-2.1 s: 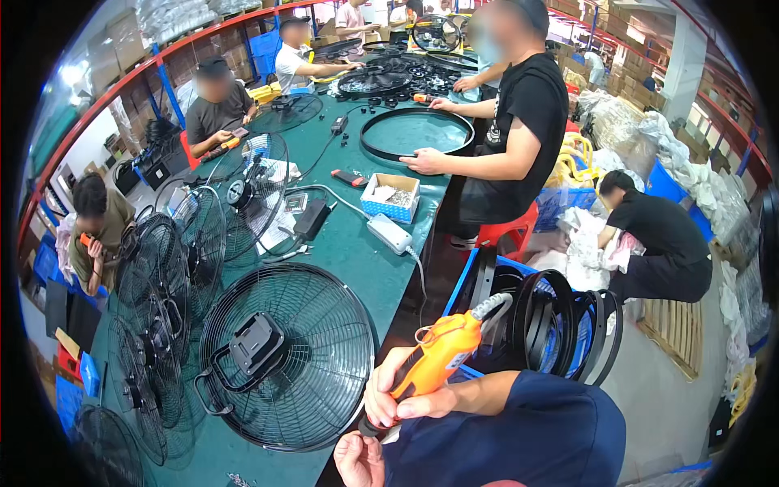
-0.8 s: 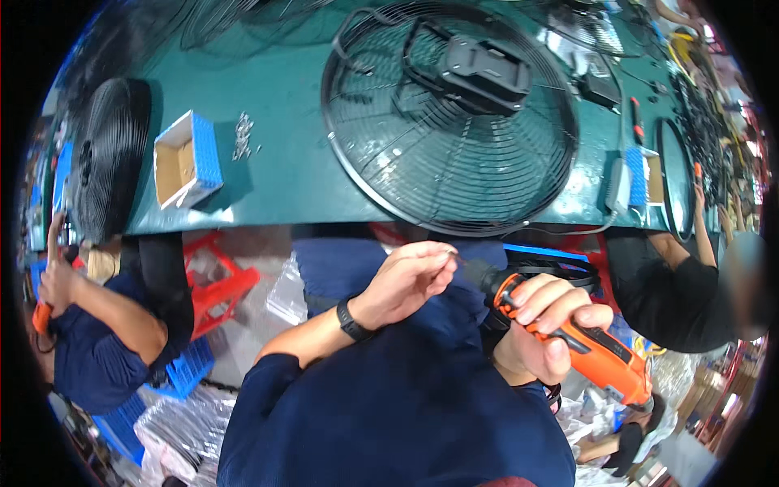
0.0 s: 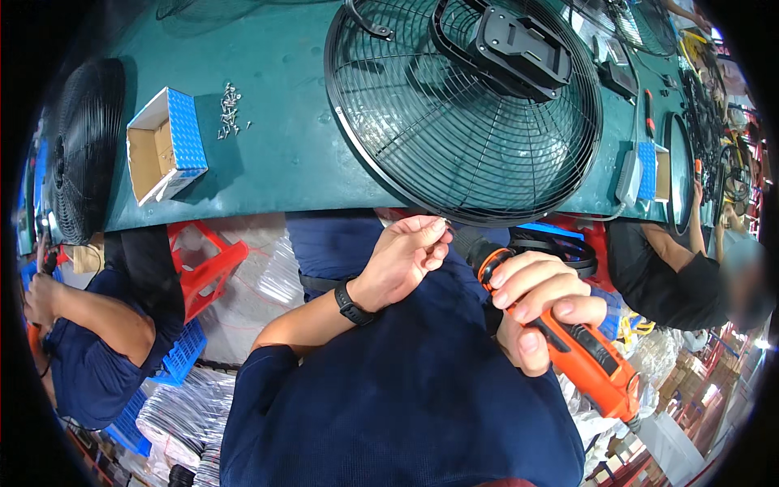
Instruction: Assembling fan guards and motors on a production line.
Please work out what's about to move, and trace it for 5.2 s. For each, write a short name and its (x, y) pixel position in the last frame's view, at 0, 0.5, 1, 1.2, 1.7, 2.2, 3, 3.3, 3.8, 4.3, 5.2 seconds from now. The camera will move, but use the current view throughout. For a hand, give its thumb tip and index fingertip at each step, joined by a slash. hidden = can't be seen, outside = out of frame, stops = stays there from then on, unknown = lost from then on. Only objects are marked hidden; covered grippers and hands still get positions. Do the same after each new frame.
orange electric screwdriver: (566, 337) (561, 376) (537, 371) (535, 334) (550, 315) (586, 293) (579, 250) (577, 260) (582, 270) (571, 262) (582, 251)
black fan guard with motor and rim: (465, 97) (465, 97) (465, 97) (465, 97) (465, 97) (465, 97) (461, 128) (462, 133) (442, 140) (441, 139) (446, 119)
left hand: (436, 221)/(444, 230) (412, 235)/(421, 241) (119, 141)/(143, 118) (562, 36)/(559, 38) (561, 7)/outside (389, 52)/outside (370, 253)/(374, 242) (431, 244)/(444, 227) (381, 237)/(403, 222) (373, 238)/(382, 228) (400, 224)/(415, 207)
right hand: (517, 333)/(568, 308) (504, 373)/(550, 357) (488, 358)/(526, 337) (517, 336)/(545, 306) (521, 307)/(553, 295) (542, 278)/(568, 263) (548, 236)/(566, 221) (551, 244)/(567, 227) (562, 254)/(576, 229) (543, 251)/(560, 225) (555, 235)/(573, 215)

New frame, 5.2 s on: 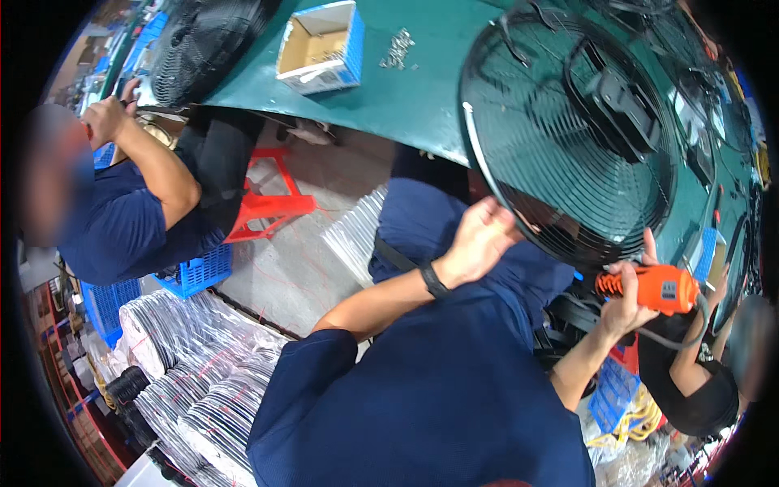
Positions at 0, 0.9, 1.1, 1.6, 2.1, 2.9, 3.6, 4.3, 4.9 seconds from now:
orange electric screwdriver: (646, 289) (657, 348) (636, 364) (606, 374) (606, 367) (586, 364) (573, 343) (576, 332) (588, 328)
black fan guard with motor and rim: (572, 136) (608, 144) (608, 144) (608, 144) (608, 144) (608, 144) (608, 144) (589, 134) (587, 130)
small silver screw: hidden hidden hidden (531, 256) (530, 258) (535, 248) (541, 237) (561, 219) (563, 217)
left hand: (508, 210)/(522, 202) (410, 75)/(408, 74) (486, 216)/(486, 201) (522, 245)/(532, 259) (524, 251)/(532, 259) (531, 245)/(539, 253) (537, 236)/(540, 253) (526, 230)/(526, 214) (525, 234)/(524, 216)
right hand: (628, 268)/(646, 254) (641, 335)/(672, 311) (637, 386)/(662, 362) (584, 404)/(632, 390) (588, 402)/(633, 383) (558, 385)/(605, 384) (538, 355)/(579, 363) (537, 340)/(580, 345) (552, 334)/(596, 337)

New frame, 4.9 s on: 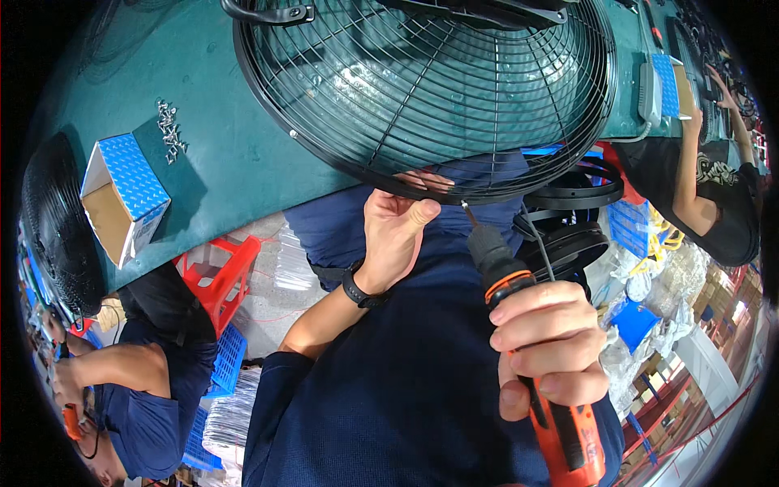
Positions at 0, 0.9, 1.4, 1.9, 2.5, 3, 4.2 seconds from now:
orange electric screwdriver: (542, 359) (553, 350) (548, 326) (540, 330) (557, 361) (689, 160) (613, 318)
black fan guard with motor and rim: (431, 63) (425, 64) (423, 75) (418, 95) (427, 33) outside outside
left hand: (436, 206)/(426, 180) (445, 212)/(430, 187) (448, 231)/(429, 201) (444, 236)/(428, 195) (438, 216)/(457, 159) (476, 197)/(490, 75) (507, 270)/(509, 244)
right hand: (500, 375)/(549, 382) (513, 369)/(569, 364) (522, 377)/(572, 371) (512, 412)/(568, 388) (503, 362)/(571, 359) (600, 137)/(624, 53) (569, 365)/(638, 330)

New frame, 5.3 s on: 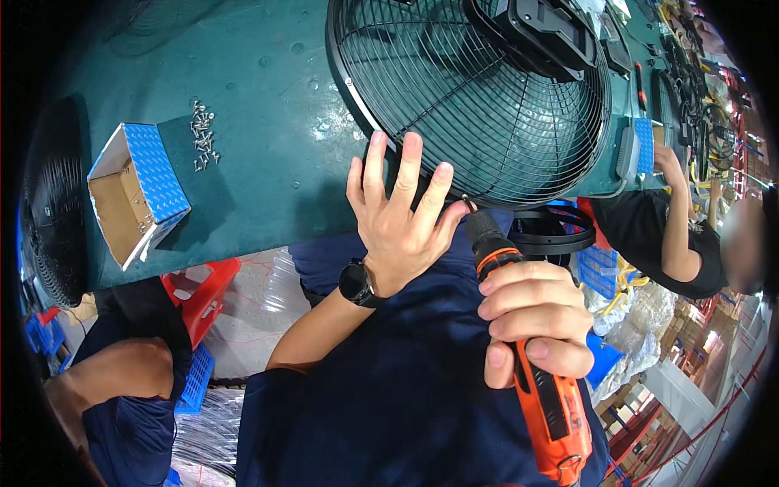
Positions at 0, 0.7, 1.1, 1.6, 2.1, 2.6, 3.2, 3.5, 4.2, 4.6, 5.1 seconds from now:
orange electric screwdriver: (532, 347) (534, 244) (526, 249) (520, 248) (523, 235) (624, 253) (612, 275) (639, 185) (633, 137) stops
black fan guard with motor and rim: (475, 79) (482, 69) (482, 69) (482, 69) (482, 69) (482, 69) (482, 69) (482, 69) (495, 60) (512, 125) (688, 144)
small silver screw: (465, 197) (461, 191) (466, 179) (461, 181) (460, 181) (467, 188) hidden hidden hidden hidden hidden
left hand: (461, 205)/(450, 160) (623, 425)/(626, 419) (640, 424)/(638, 413) (648, 428)/(635, 415) (668, 390)/(642, 391) (587, 389)/(617, 349) (439, 229)/(453, 196) (425, 242)/(435, 221) (384, 241)/(384, 212) (413, 277)/(413, 233) (515, 222)/(545, 108)
right hand: (488, 342)/(533, 348) (484, 312)/(557, 293) (535, 363)/(566, 299) (501, 320)/(565, 299) (503, 312)/(566, 291) (619, 309)/(624, 273) (625, 256)/(619, 247) (635, 156)/(634, 158) (503, 61)/outside (525, 124)/(573, 65) (677, 182)/(671, 125)

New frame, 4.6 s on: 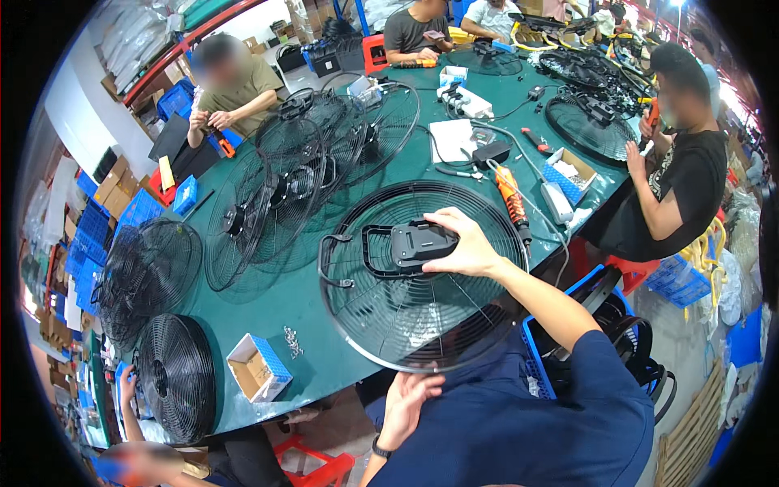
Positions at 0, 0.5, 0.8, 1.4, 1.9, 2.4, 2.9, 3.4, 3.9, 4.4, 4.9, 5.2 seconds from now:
black fan guard with motor and rim: (422, 275) (485, 179) (470, 203) (462, 216) (453, 231) (460, 222) (504, 124) (525, 88) (516, 79) stops
left hand: (423, 384)/(423, 363) (391, 313)/(359, 274) (383, 324)/(353, 273) (384, 338)/(350, 286) (354, 339)/(346, 287) (363, 309)/(350, 263) (405, 347)/(388, 325) (405, 357)/(392, 337) (394, 352)/(382, 334) (396, 351)/(385, 336) (404, 347)/(393, 329) (411, 335)/(402, 317)
right hand: (429, 269)/(428, 218) (513, 200)/(492, 174) (512, 201)/(462, 206) (497, 210)/(455, 215) (559, 217)/(512, 218) (554, 252)/(543, 234) (563, 158)/(560, 159) (545, 86)/(567, 103) (510, 119)/(531, 112) (479, 129)/(488, 112) (424, 279)/(411, 250) (433, 266)/(422, 243)

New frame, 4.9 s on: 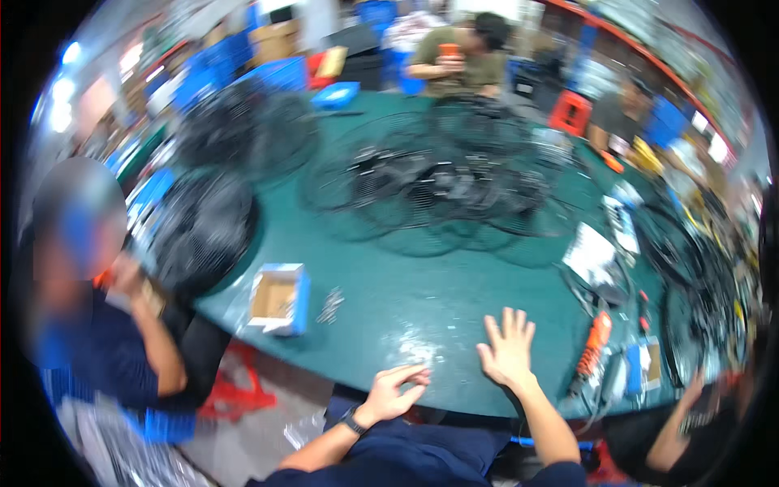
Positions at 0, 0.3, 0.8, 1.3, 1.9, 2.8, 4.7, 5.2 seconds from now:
left hand: (418, 388)/(424, 368) (434, 386)/(441, 367) (437, 390)/(444, 370) (435, 396)/(442, 378) (426, 439)/(434, 434) (456, 432)/(474, 402) (435, 431)/(430, 414) (428, 436)/(427, 417)

